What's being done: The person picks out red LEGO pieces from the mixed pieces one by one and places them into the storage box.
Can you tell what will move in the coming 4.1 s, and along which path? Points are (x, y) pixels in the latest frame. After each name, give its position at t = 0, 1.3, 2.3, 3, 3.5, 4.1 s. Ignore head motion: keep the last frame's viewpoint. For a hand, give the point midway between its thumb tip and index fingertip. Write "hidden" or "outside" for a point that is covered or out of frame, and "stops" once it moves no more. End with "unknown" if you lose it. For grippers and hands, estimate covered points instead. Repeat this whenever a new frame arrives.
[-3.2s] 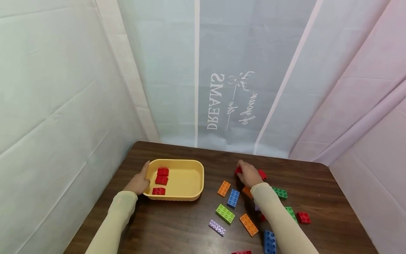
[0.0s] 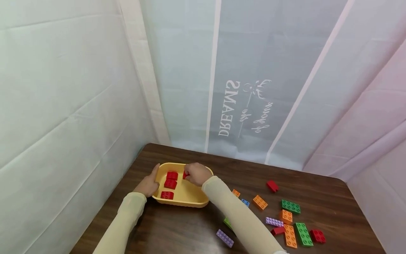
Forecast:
small square red LEGO brick: (318, 236) (318, 236) (318, 236) (319, 232) (320, 229) (316, 213)
right hand: (188, 180) (185, 185) (251, 181) (309, 207) (324, 233) (321, 221)

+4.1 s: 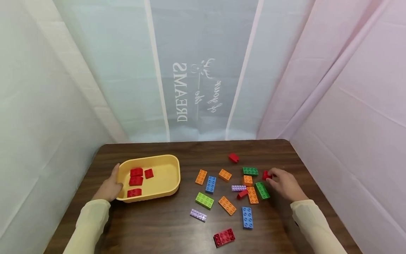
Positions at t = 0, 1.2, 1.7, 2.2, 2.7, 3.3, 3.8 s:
small square red LEGO brick: (267, 175) (204, 161) (178, 168) (157, 179) (155, 188) (150, 187) (149, 185)
right hand: (272, 181) (207, 166) (181, 173) (159, 184) (158, 191) (154, 189) (156, 181)

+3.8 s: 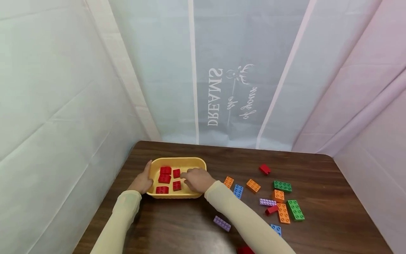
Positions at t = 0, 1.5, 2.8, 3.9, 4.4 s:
narrow red LEGO brick: (265, 169) (265, 167) (253, 155) (218, 151) (200, 155)
right hand: (185, 183) (271, 170) (255, 153) (218, 149) (201, 153)

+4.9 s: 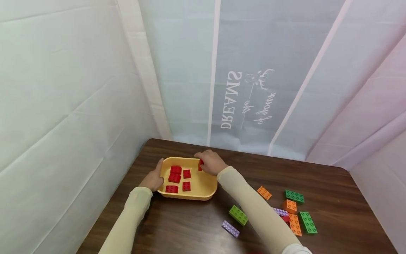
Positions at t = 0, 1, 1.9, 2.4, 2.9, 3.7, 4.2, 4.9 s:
narrow red LEGO brick: (285, 219) (285, 219) (285, 219) (285, 219) (283, 219) (281, 220) (279, 215) (245, 181)
right hand: (200, 163) (194, 165) (244, 166) (281, 187) (290, 221) (281, 226) (281, 217) (249, 186)

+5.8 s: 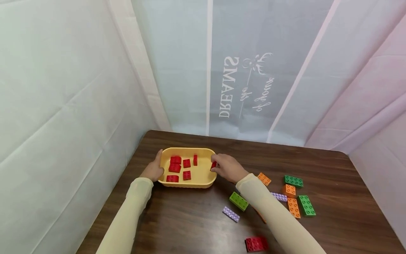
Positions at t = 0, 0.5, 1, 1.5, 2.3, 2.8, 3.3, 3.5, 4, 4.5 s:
narrow red LEGO brick: (214, 165) (199, 167) (196, 174) stops
right hand: (215, 169) (200, 172) (196, 175) (197, 172) (243, 173) (268, 191) (281, 214) (280, 228) (269, 252) outside

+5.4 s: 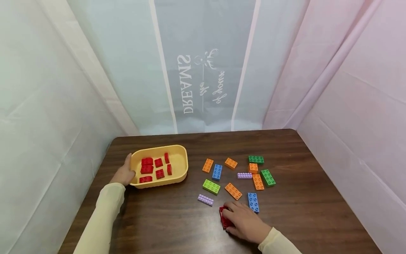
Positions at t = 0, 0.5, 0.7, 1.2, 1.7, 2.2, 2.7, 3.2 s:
large rectangular red LEGO brick: (226, 217) (222, 202) (222, 190) (208, 170) (198, 164) (188, 160) (183, 160) (179, 163)
right hand: (226, 227) (225, 212) (223, 199) (210, 179) (199, 171) (190, 167) (184, 165) (181, 166)

